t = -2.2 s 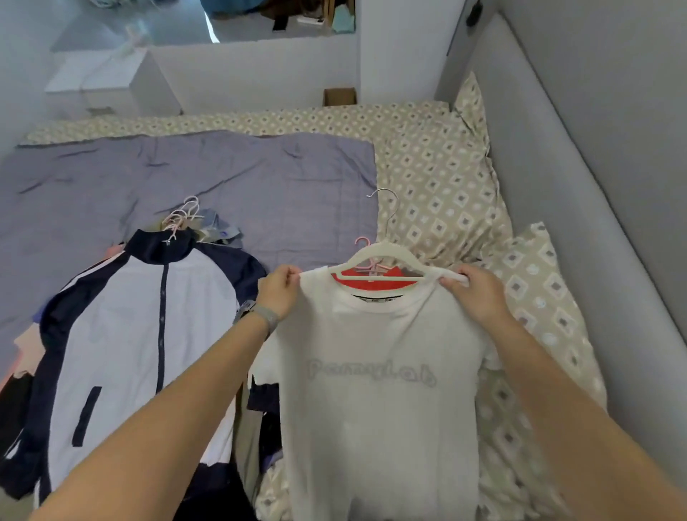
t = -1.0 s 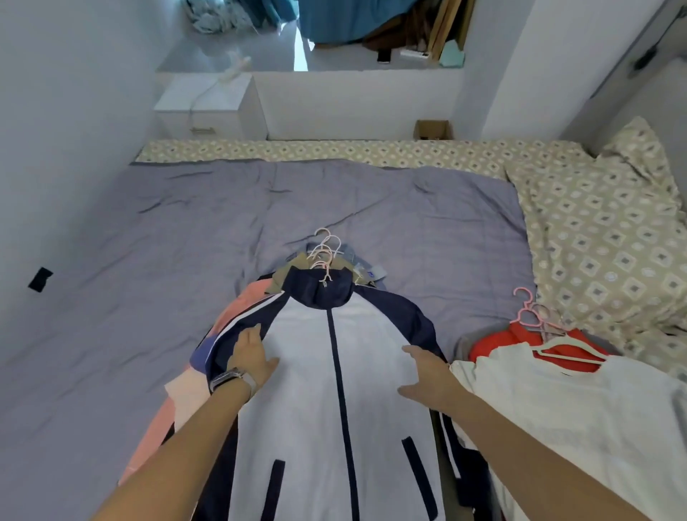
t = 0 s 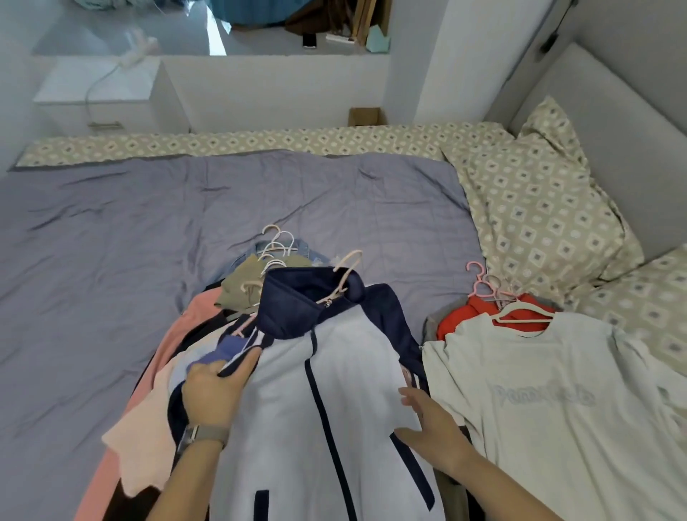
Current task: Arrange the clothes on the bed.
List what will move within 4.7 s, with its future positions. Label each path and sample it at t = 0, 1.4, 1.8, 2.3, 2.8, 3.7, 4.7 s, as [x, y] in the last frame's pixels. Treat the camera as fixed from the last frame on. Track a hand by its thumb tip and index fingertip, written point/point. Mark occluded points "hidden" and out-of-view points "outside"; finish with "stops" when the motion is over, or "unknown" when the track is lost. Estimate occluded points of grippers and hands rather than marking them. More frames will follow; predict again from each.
navy and white track jacket: [322, 414] outside outside outside outside [551, 442] [522, 390]
blue floral T-shirt: [215, 354] outside hidden hidden hidden outside outside
right hand: [398, 432]/[398, 392] outside outside outside outside [667, 327]/[686, 346] [558, 439]/[559, 468]

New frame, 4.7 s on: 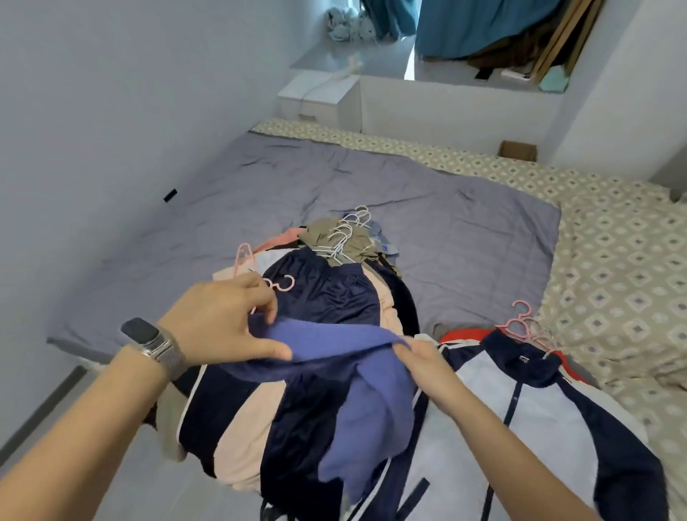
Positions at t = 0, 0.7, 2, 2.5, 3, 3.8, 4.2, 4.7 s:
blue floral T-shirt: [349, 376] [151, 293] [233, 294] [203, 287] [209, 322] [198, 303] [219, 310] [184, 294]
pink plastic hanger: [255, 274] [255, 274] [255, 274] [255, 274] [255, 274] [259, 259] [280, 235] [231, 293]
left hand: [289, 351]/[263, 318] [172, 213]/[192, 241] [240, 285]/[248, 260] [130, 245]/[150, 223] [143, 316]/[146, 308] [158, 303]/[167, 287] [175, 285]/[186, 284] [139, 251]/[143, 247]
right hand: [391, 343]/[376, 351] [142, 305]/[181, 245] [265, 258]/[251, 249] [310, 273]/[290, 258] [245, 327]/[256, 316] [273, 252]/[273, 258] [283, 249]/[269, 269] [252, 288]/[252, 291]

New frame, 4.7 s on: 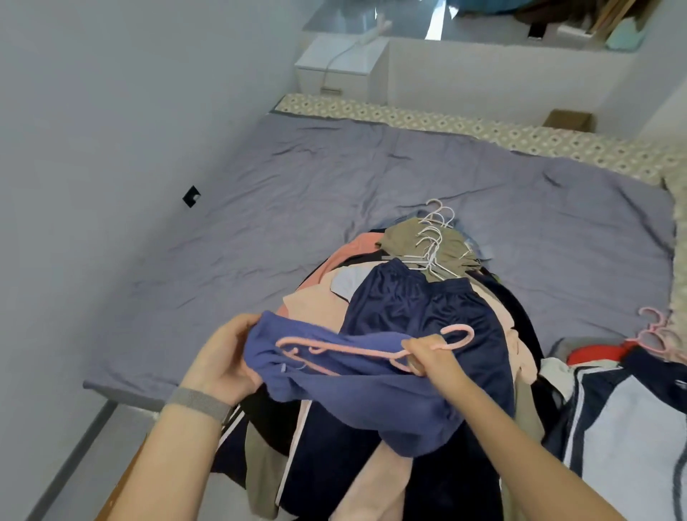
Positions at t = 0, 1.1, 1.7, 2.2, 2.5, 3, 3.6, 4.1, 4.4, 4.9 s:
blue floral T-shirt: [360, 387] [447, 334] [396, 352] [392, 399] [374, 376] [411, 358] [431, 339] [416, 323] [448, 370] [422, 382]
pink plastic hanger: [370, 352] [443, 210] [412, 190] [522, 270] [451, 225] [392, 288] [479, 193] [663, 158] [574, 191] [624, 180]
left hand: [270, 320]/[288, 321] [354, 236]/[372, 231] [336, 215]/[350, 218] [404, 247]/[423, 258] [363, 228]/[378, 239] [334, 271]/[338, 277] [339, 258]/[351, 192] [245, 143]/[262, 135] [334, 247]/[336, 228] [328, 205]/[356, 215]
right hand: [402, 345]/[421, 358] [557, 275]/[546, 277] [483, 391]/[484, 383] [332, 361]/[354, 332] [402, 359]/[399, 367] [581, 345]/[543, 334] [583, 282]/[602, 311] outside [654, 271]/[685, 316] outside/[662, 251]

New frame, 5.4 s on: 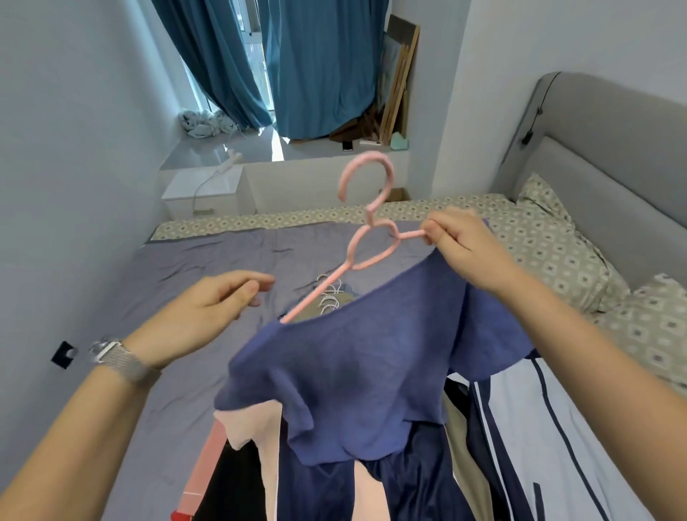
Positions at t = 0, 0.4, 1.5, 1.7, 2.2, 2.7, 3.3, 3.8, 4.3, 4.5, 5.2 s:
blue floral T-shirt: [370, 360] [354, 438] [345, 389] [346, 410] [393, 470] outside outside [575, 459] [549, 445] [542, 451] [564, 414]
pink plastic hanger: [374, 249] [363, 348] [330, 277] [325, 304] [483, 404] outside outside [617, 323] [531, 328] [526, 335] [532, 334]
left hand: [259, 285]/[279, 283] [329, 296]/[325, 245] [228, 318]/[235, 324] [225, 376]/[231, 387] [380, 510]/[389, 497] outside outside [589, 337]/[589, 353] [512, 368]/[498, 367] [482, 384]/[474, 382] [405, 395]/[403, 394]
right hand: [421, 221]/[428, 248] [313, 283]/[316, 277] [432, 307]/[445, 316] [441, 313]/[453, 330] [672, 484]/[645, 477] outside outside outside [597, 334]/[594, 338] [590, 341]/[586, 340] [494, 383]/[480, 381]

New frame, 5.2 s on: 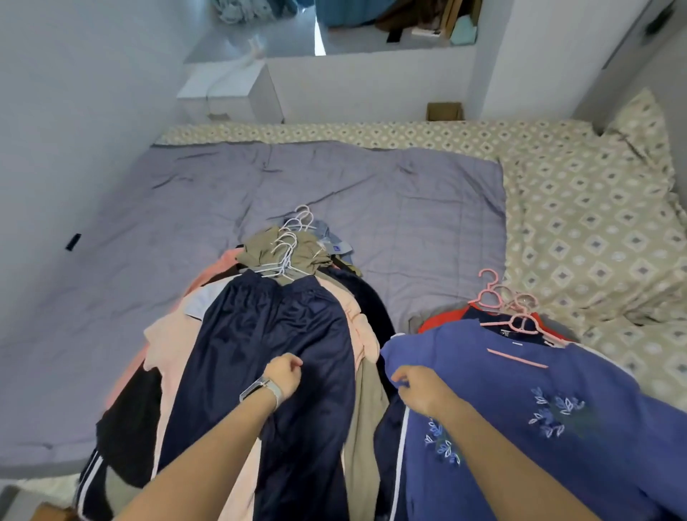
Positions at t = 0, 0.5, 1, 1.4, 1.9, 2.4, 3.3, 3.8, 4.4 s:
blue floral T-shirt: [526, 430] [516, 440] stops
navy track pants on hanger: [274, 371] [274, 371] [275, 371] [272, 378] [236, 466] outside outside outside outside
left hand: [294, 369]/[298, 365] [223, 318]/[225, 320] [249, 290]/[239, 281] [240, 289]/[238, 294] [137, 443]/[144, 433] outside unknown
right hand: [403, 385]/[394, 377] [307, 358]/[305, 354] [307, 361]/[304, 356] [308, 383]/[304, 376] [278, 428]/[302, 377] outside outside outside outside

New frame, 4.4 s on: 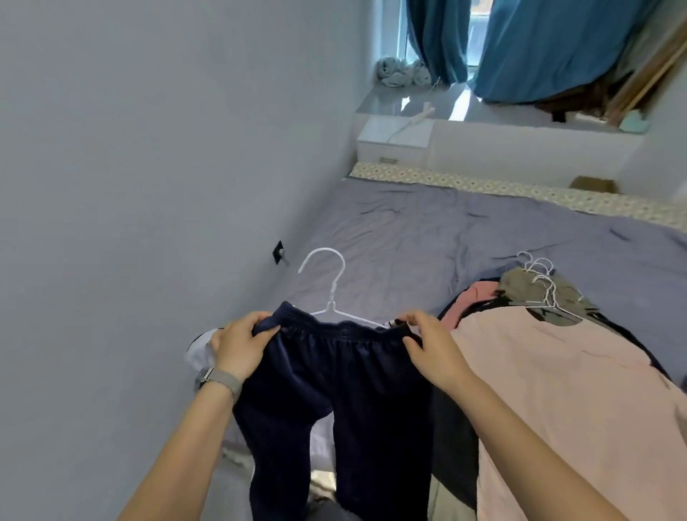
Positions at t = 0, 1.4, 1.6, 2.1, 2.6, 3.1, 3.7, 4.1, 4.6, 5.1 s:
navy track pants on hanger: [338, 408] [349, 342] stops
peach T-shirt on hanger: [574, 414] [574, 414] [574, 414] [574, 414] [555, 410] [597, 403] [675, 447] outside outside hidden
left hand: [277, 322]/[279, 325] [438, 331]/[441, 324] [496, 348]/[494, 339] [559, 360]/[541, 343] [542, 359]/[518, 341] [568, 315]/[550, 302] [653, 355]/[645, 360] [649, 371]/[672, 401] outside unknown
right hand: [406, 338]/[398, 323] [541, 405]/[531, 390] [620, 423]/[606, 407] [648, 397]/[640, 381] [590, 344]/[600, 316] [645, 329]/[654, 354] outside outside outside unknown

